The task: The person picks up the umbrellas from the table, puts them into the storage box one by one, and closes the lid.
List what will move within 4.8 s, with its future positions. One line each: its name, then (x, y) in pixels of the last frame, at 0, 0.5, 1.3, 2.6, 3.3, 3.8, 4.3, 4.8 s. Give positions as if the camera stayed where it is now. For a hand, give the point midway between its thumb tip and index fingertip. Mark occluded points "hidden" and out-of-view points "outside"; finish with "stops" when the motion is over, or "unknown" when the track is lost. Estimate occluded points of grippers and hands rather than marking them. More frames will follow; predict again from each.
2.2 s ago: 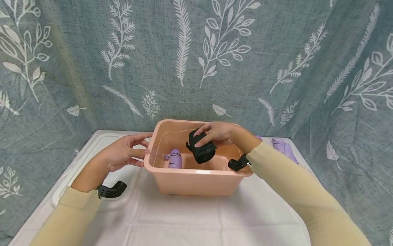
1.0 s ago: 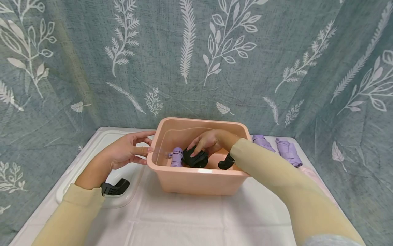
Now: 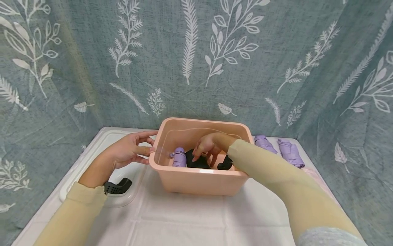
right hand: (185, 157) (187, 159) (182, 159) (189, 150) (202, 131) (219, 128) (236, 129) (253, 136)

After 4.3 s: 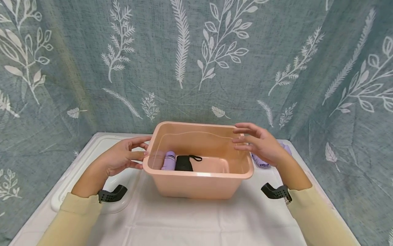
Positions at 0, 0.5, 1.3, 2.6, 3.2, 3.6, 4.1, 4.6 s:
right hand: (229, 131) (246, 137) (272, 156) (296, 176) (297, 179) (298, 182) (295, 182) (294, 184)

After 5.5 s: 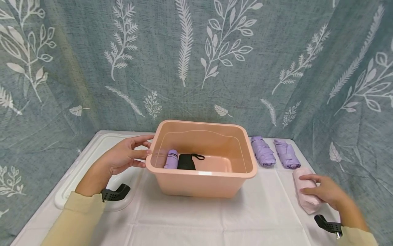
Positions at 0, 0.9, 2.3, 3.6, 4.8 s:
pink folded umbrella: (306, 190) (299, 185) (287, 166) (275, 146) (244, 138)
right hand: (289, 182) (285, 176) (275, 162) (263, 141) (235, 135)

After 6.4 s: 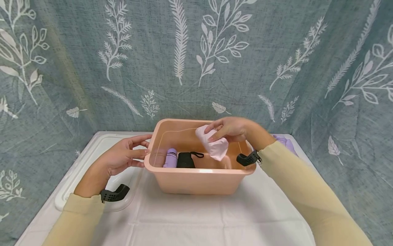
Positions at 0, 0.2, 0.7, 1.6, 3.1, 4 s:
pink folded umbrella: (212, 142) (209, 144) (204, 150) (204, 158) (201, 159) (201, 160)
right hand: (199, 137) (195, 139) (190, 147) (191, 158) (191, 158) (188, 161)

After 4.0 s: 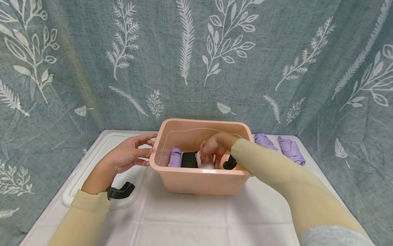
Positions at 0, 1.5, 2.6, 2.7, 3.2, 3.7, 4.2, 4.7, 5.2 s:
right hand: (193, 161) (193, 156) (195, 144) (197, 141) (212, 129) (240, 124) (269, 131) (280, 137) (283, 141)

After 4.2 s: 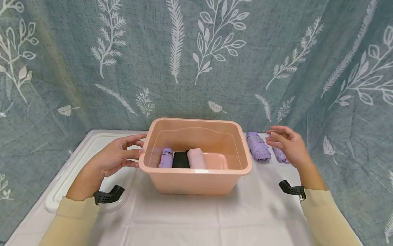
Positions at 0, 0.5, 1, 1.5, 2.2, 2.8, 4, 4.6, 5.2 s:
lilac folded umbrella: (281, 152) (281, 152) (281, 152) (281, 152) (279, 150) (280, 150) (274, 158) (276, 159) (272, 155)
right hand: (260, 131) (271, 135) (274, 139) (271, 141) (269, 144) (268, 144) (265, 151) (267, 153) (265, 150)

